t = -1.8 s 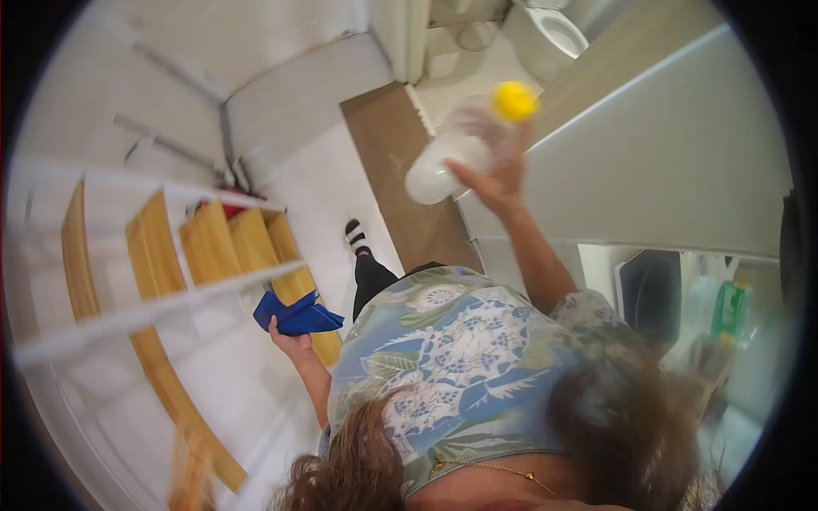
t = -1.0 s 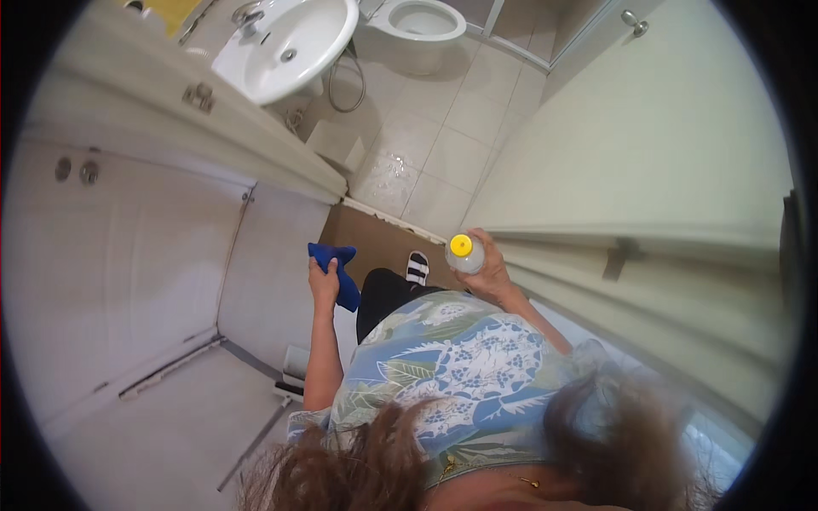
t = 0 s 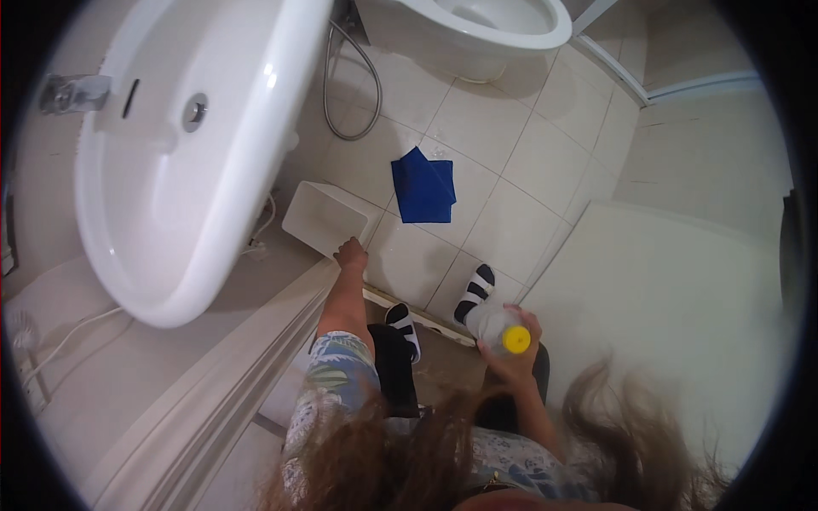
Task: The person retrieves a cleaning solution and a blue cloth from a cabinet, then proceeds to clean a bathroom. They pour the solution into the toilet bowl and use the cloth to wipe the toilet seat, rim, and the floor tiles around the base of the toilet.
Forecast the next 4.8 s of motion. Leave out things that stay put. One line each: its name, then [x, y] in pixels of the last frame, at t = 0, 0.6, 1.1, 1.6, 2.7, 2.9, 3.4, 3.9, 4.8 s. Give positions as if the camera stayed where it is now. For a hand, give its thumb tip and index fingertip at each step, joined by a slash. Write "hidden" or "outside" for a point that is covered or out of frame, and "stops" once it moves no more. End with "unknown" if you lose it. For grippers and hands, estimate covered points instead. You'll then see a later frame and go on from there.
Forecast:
clear plastic bottle with yellow cap: [498, 330] [654, 339] hidden hidden hidden hidden hidden hidden hidden
white plastic waste bin: [330, 220] [506, 206] hidden hidden [161, 132] [162, 115] [175, 145] stops
left hand: [361, 251]/[353, 243] [451, 239]/[441, 221] unknown
right hand: [481, 345]/[525, 312] [633, 345]/[699, 301] unknown

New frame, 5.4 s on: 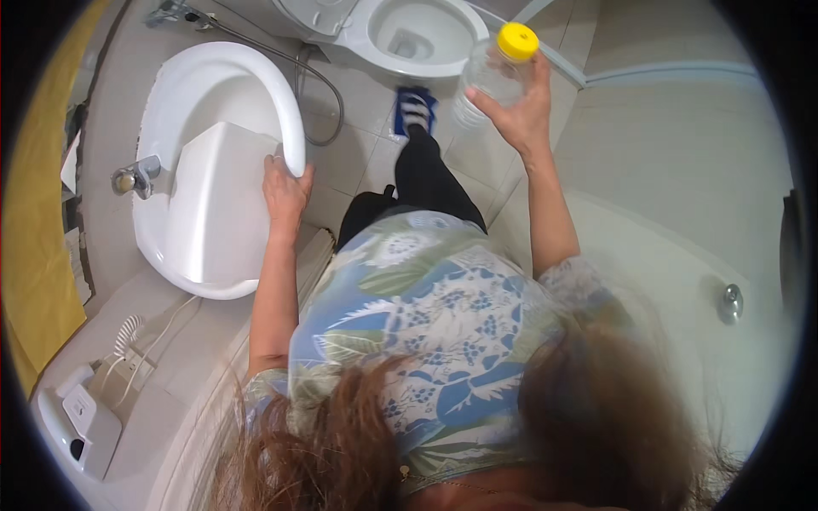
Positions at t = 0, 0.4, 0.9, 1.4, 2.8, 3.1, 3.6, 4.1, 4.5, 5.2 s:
clear plastic bottle with yellow cap: [493, 77] [484, 95] [514, 91] [644, 140] hidden hidden hidden hidden hidden hidden
white door with metal knob: [665, 313] [665, 313] [665, 313] [665, 313] [665, 313] [665, 313] [665, 313] [665, 313] [777, 294] hidden
left hand: [309, 164]/[285, 146] [313, 170]/[288, 152] [311, 173]/[288, 151] [299, 177]/[273, 159] [442, 11]/[421, 19] [554, 28]/[537, 38] [607, 83]/[593, 95] [633, 159]/[631, 162] [692, 141]/[686, 148] unknown
right hand: [469, 92]/[519, 46] [466, 110]/[500, 65] [499, 111]/[538, 62] [627, 138]/[661, 121] unknown

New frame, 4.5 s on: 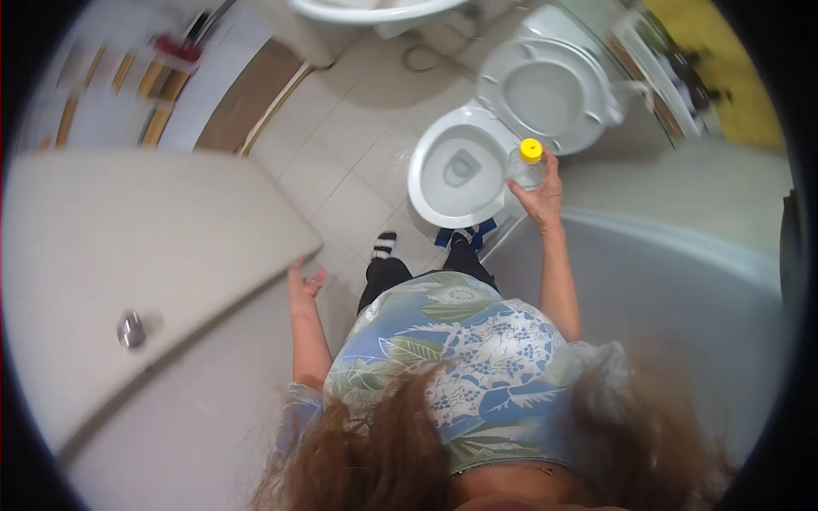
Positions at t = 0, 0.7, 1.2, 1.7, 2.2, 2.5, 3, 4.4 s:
clear plastic bottle with yellow cap: [527, 166] [518, 153] [315, 236] [219, 434] [167, 386] [202, 392] [285, 371] [272, 322]
white door with metal knob: [147, 262] [131, 159] [197, 138] [291, 62] [313, 15] [303, 2] outside outside
left hand: [299, 258]/[298, 269] [306, 204]/[245, 198] [371, 252]/[318, 227] [269, 413]/[216, 414] [220, 366]/[172, 364] [245, 372]/[200, 369] [321, 334]/[282, 362] [288, 297]/[269, 319]
right hand: [513, 181]/[543, 150] [502, 177]/[524, 118] [328, 216]/[301, 81] unknown

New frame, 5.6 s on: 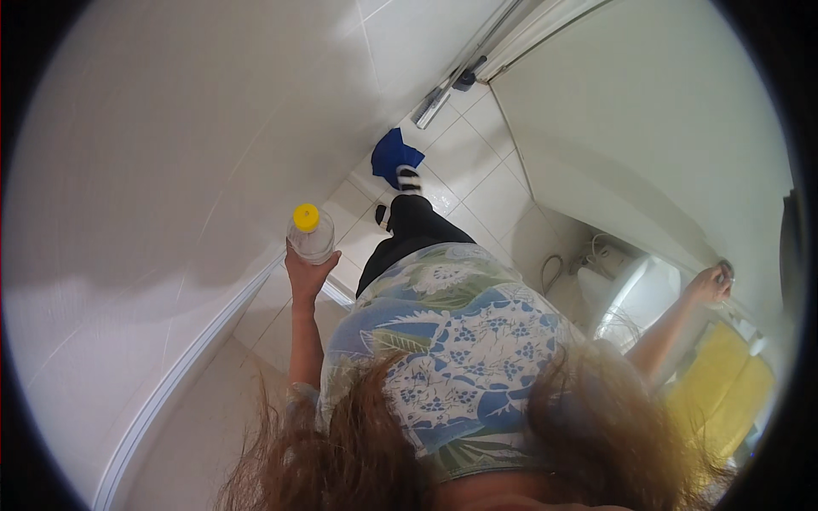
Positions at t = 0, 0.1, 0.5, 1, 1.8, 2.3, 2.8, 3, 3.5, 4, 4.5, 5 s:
clear plastic bottle with yellow cap: [311, 234] [303, 234] [306, 244] [282, 250] [301, 237] [349, 153] [439, 153] [462, 141] [520, 148] [709, 273] [686, 255] [686, 255]
white door with metal knob: [639, 147] [635, 143] [643, 134] [625, 139] [630, 147] [634, 81] outside outside outside outside outside outside
left hand: [334, 254]/[302, 228] [330, 255]/[297, 230] [328, 266]/[295, 245] [314, 259]/[282, 244] [327, 256]/[299, 228] [373, 181]/[367, 145] [436, 178]/[465, 153] [457, 173]/[481, 152] [509, 178]/[531, 158] [690, 288]/[714, 257] [682, 181]/[688, 169] [583, 88]/[585, 78]
right hand: [719, 268]/[721, 268] [718, 272]/[720, 270] [728, 271]/[731, 271] [728, 275]/[730, 276] [727, 283]/[729, 286] unknown

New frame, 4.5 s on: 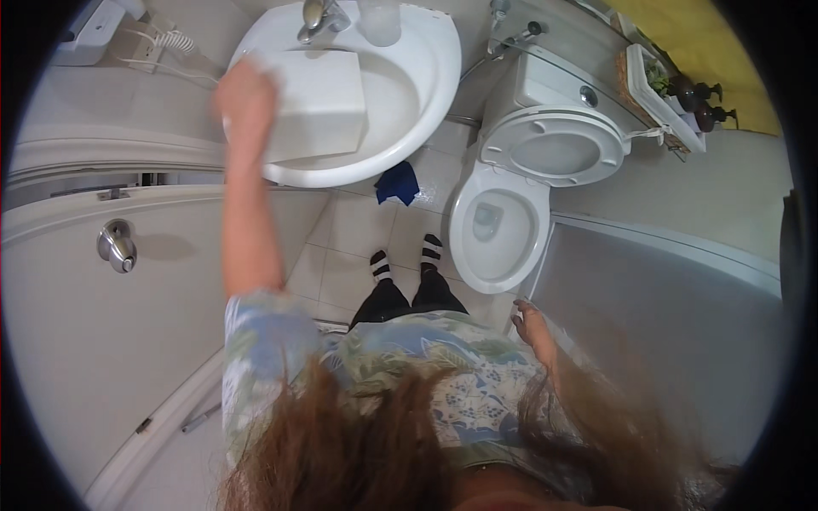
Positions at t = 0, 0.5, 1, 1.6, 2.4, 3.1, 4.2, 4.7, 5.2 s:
blue cloth: [396, 184] [396, 184] [396, 184] [396, 184] [396, 181] [313, 138] [379, 110] [374, 114] [346, 121]
white door with metal knob: [128, 313] [148, 334] [208, 432] hidden hidden hidden hidden hidden hidden
left hand: [276, 74]/[260, 69] [240, 212]/[230, 208] [363, 321]/[354, 319] [333, 226]/[326, 223] [378, 183]/[387, 174] [320, 143]/[303, 138] [367, 113]/[361, 103] [363, 119]/[366, 112] [339, 114]/[337, 112]
right hand: [511, 319]/[514, 303] [505, 240]/[501, 223] [510, 271]/[507, 255] [459, 258]/[463, 245] [445, 235]/[462, 233] [452, 244]/[470, 242] [451, 244]/[470, 242] [453, 247]/[470, 245] [455, 251]/[471, 248]

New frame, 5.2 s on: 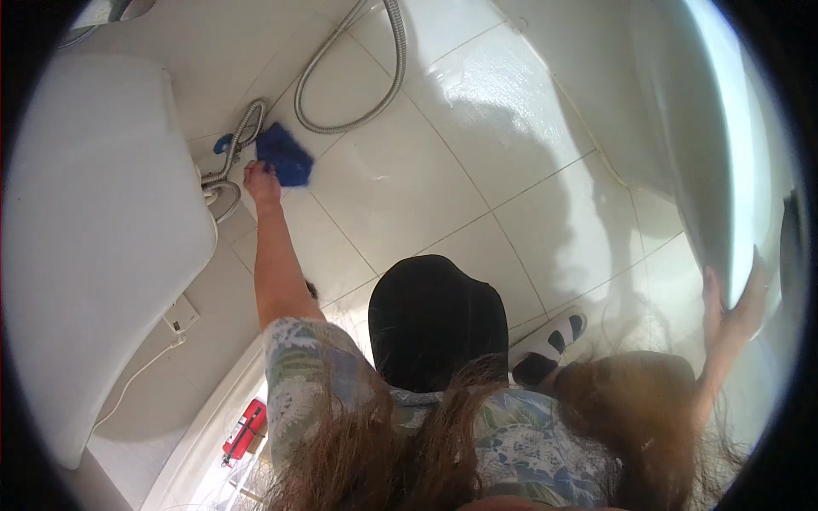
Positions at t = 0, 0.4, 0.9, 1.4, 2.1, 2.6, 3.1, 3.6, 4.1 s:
blue cloth: [282, 155] [274, 147] [705, 56] [769, 152] [744, 109] [496, 43] [518, 149] [436, 39] [301, 156]
left hand: [269, 157]/[265, 156] [295, 145]/[270, 148] [746, 162]/[671, 19] [771, 202]/[776, 171] [775, 181]/[758, 127] [398, 1]/[391, 10] [468, 173]/[469, 130] [478, 33]/[433, 5] [311, 152]/[287, 131]

